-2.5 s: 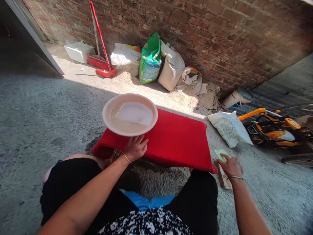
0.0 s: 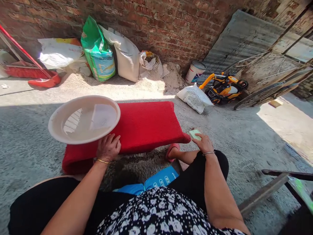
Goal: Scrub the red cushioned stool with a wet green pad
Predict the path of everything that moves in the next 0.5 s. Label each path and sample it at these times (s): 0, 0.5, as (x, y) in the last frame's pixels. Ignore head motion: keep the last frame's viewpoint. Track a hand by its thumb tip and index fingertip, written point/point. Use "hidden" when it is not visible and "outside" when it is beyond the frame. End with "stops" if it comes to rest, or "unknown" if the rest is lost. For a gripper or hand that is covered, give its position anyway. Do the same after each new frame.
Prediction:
light green scrubbing pad: (196, 135) (194, 129)
right hand: (192, 138)/(194, 134) (192, 132)/(193, 129)

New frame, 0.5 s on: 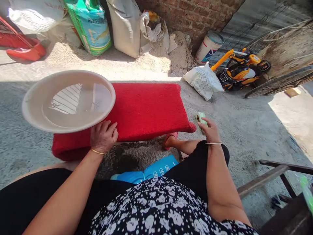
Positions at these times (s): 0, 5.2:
light green scrubbing pad: (202, 119) (146, 110)
left hand: (115, 130)/(117, 124) (145, 160)/(144, 159)
right hand: (199, 123)/(201, 119) (151, 115)/(149, 110)

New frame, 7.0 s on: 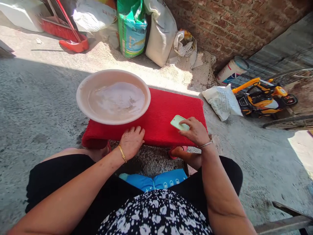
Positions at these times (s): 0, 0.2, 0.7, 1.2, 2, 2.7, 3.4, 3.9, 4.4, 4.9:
light green scrubbing pad: (180, 123) (168, 123) (161, 112) (191, 108) (176, 97) (201, 102) (198, 115) (176, 125) (152, 133) (145, 133)
left hand: (143, 140)/(144, 132) (144, 141)/(144, 132) (141, 140)/(143, 132) (140, 138)/(143, 132) (139, 138)/(143, 132) (138, 138)/(144, 131) (142, 140)/(144, 132) (140, 140)/(144, 131) (129, 138)/(133, 131) (122, 137)/(123, 132)
right hand: (180, 131)/(180, 125) (171, 129)/(169, 123) (164, 119)/(162, 113) (189, 115)/(190, 110) (174, 103)/(176, 98) (196, 107)/(199, 104) (193, 121)/(195, 116) (175, 133)/(175, 126) (155, 141)/(153, 134) (148, 141)/(146, 134)

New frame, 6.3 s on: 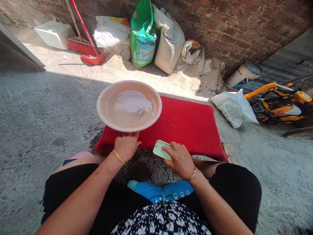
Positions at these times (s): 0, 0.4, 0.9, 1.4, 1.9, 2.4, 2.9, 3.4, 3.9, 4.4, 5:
light green scrubbing pad: (163, 150) (216, 157) (147, 137) (153, 134) (161, 131) (216, 141) (200, 139) (176, 143) (218, 151) (215, 146) (198, 130)
left hand: (139, 142)/(137, 133) (136, 143)/(136, 134) (129, 139)/(131, 138) (136, 140)/(141, 136) (140, 142)/(146, 135) (142, 141)/(149, 135) stops
right hand: (167, 159)/(164, 148) (214, 162)/(214, 153) (154, 144)/(150, 135) (159, 139)/(155, 132) (165, 138)/(163, 130) (213, 144)/(215, 139) (200, 146)/(199, 139) (180, 151)/(178, 142) (218, 157)/(217, 150) (215, 152)/(215, 146) (198, 137)/(198, 131)

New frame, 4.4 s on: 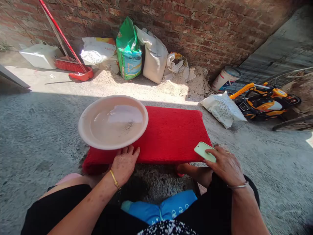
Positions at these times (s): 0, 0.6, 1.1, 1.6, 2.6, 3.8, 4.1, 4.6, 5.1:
light green scrubbing pad: (205, 152) (187, 137) (161, 110) (182, 108) (201, 116) (194, 121) (211, 127) (203, 128) (173, 129)
left hand: (130, 157)/(139, 149) (132, 156)/(138, 149) (138, 161)/(141, 148) (135, 159)/(140, 148) stops
right hand: (206, 158)/(205, 151) (188, 144)/(187, 137) (161, 116)/(162, 112) (182, 113)/(183, 109) (201, 122)/(202, 118) (195, 128)/(195, 122) (212, 133)/(210, 128) (205, 135)/(203, 128) (177, 136)/(174, 129)

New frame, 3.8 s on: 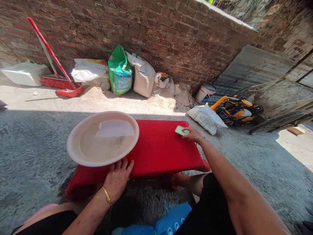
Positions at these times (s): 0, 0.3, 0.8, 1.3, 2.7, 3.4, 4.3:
light green scrubbing pad: (182, 131) (197, 135) (190, 136) (164, 140) (147, 140) (189, 141) (209, 149)
right hand: (184, 137)/(183, 131) (198, 141)/(197, 136) (193, 143)/(191, 136) (168, 146)/(164, 140) (147, 147)/(147, 142) (186, 145)/(187, 141) (208, 154)/(209, 149)

